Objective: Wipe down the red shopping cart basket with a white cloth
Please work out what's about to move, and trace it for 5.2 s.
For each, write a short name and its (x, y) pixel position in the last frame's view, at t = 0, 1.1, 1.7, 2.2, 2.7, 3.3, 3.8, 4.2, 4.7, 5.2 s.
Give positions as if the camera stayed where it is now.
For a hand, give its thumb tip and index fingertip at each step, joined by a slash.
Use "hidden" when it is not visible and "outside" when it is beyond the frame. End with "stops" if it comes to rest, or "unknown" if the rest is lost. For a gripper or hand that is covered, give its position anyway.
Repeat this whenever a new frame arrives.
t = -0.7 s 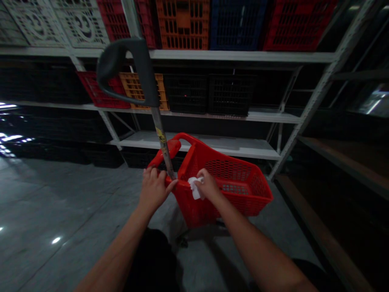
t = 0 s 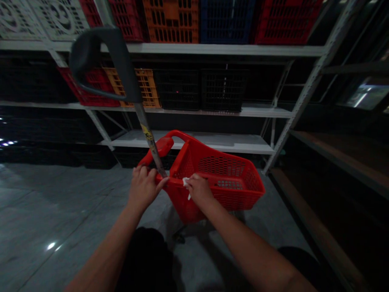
red shopping cart: (208, 178) (208, 177) (204, 177) (204, 175) (201, 175) (196, 173) (195, 175) (195, 174) (199, 174) (199, 177)
white cloth: (187, 185) (189, 186) (225, 190) (246, 195) (249, 200) (231, 211) (233, 206) (238, 198) (243, 196) (233, 210)
left hand: (168, 179)/(158, 174) (170, 179)/(158, 171) (168, 175)/(157, 167) (165, 170)/(155, 163) (161, 164)/(152, 157) (220, 196)/(218, 194) (216, 198)/(213, 205) (216, 201)/(214, 207) (213, 206)/(210, 213) (204, 209)/(201, 215)
right hand: (189, 185)/(185, 186) (190, 184)/(185, 183) (228, 187)/(223, 185) (247, 191)/(242, 189) (249, 195)/(243, 193) (232, 213)/(226, 209) (235, 210)/(227, 206) (239, 205)/(232, 201) (244, 203)/(237, 199) (237, 211)/(230, 210)

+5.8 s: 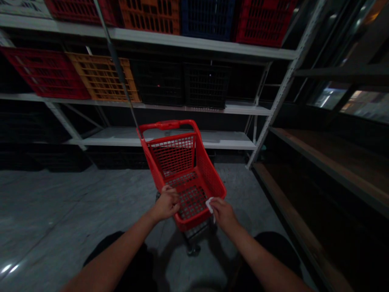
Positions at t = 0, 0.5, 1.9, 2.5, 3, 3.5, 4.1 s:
white cloth: (210, 205) (206, 205) (206, 188) (204, 211) (200, 209) (197, 196) (192, 197)
left hand: (179, 204)/(176, 209) (182, 197)/(177, 201) (196, 209)/(190, 215) (192, 210)/(186, 216) (187, 213)/(181, 219) (182, 217)/(175, 223) (175, 219)/(168, 223)
right hand: (213, 207)/(206, 207) (208, 209)/(201, 209) (207, 188)/(206, 188) (203, 202)/(201, 201) (200, 204)/(200, 205) (197, 197)/(194, 198) (193, 196)/(189, 198)

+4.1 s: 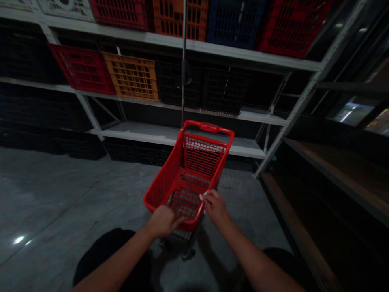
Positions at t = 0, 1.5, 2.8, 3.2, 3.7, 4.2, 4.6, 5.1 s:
red shopping cart: (192, 177) (191, 176) (193, 172) (191, 173) (183, 175) stops
white cloth: (202, 199) (200, 190) (211, 174) (228, 161) (230, 170) (219, 177) (224, 177) (231, 170)
left hand: (184, 219)/(176, 222) (183, 212)/(181, 210) (195, 181)/(189, 183) (192, 181)/(185, 184) (181, 178)/(173, 185) unknown
right hand: (204, 198)/(199, 199) (198, 200)/(190, 197) (206, 179)/(200, 177) (231, 165)/(225, 162) (230, 174)/(226, 171) (219, 181)/(215, 178) (226, 178)/(223, 176) (233, 174)/(229, 171)

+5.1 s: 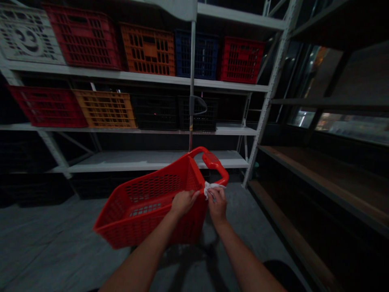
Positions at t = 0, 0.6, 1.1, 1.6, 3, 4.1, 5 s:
white cloth: (211, 188) (218, 186) (215, 196) (215, 188) (207, 170) hidden (208, 167)
left hand: (199, 192)/(194, 199) (192, 201)/(183, 205) (192, 202)/(183, 206) (189, 203)/(182, 208) (200, 203)/(193, 209) (210, 206)/(199, 207) (204, 206)/(193, 209)
right hand: (213, 192)/(209, 189) (221, 188)/(216, 188) (205, 193)/(203, 198) (222, 192)/(219, 193) (214, 176)/(208, 177) unknown

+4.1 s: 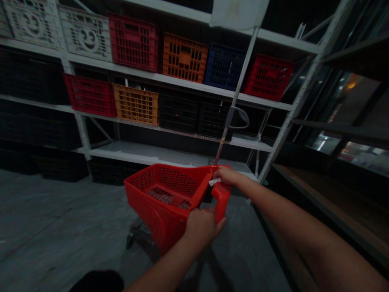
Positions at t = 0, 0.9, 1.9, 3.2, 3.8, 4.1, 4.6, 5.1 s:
red shopping cart: (177, 200) (183, 196) (191, 194) (183, 200) (186, 202) (189, 202) stops
white cloth: hidden (225, 176) (229, 183) hidden (218, 192) (232, 197) (235, 196) (230, 196)
left hand: (225, 218)/(212, 216) (219, 216)/(207, 216) (205, 221)/(196, 217) (189, 220)/(174, 218) (186, 219)/(173, 211) (183, 219)/(174, 207) (179, 218)/(172, 203) (173, 213)/(167, 200)

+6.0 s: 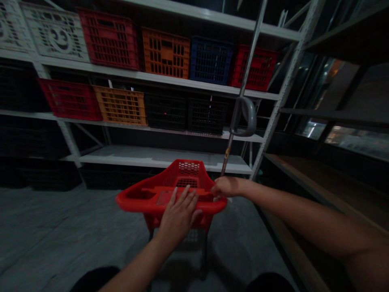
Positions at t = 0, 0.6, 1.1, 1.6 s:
red shopping cart: (179, 196) (184, 194) (188, 189) (189, 187)
white cloth: (216, 195) (208, 201) (211, 203) (200, 201)
left hand: (199, 210)/(200, 196) (196, 205)/(198, 194) (182, 197)/(186, 192) (185, 204)/(190, 196)
right hand: (218, 195)/(218, 200) (209, 209)/(204, 202) (215, 212)/(209, 207) (202, 216)/(197, 205)

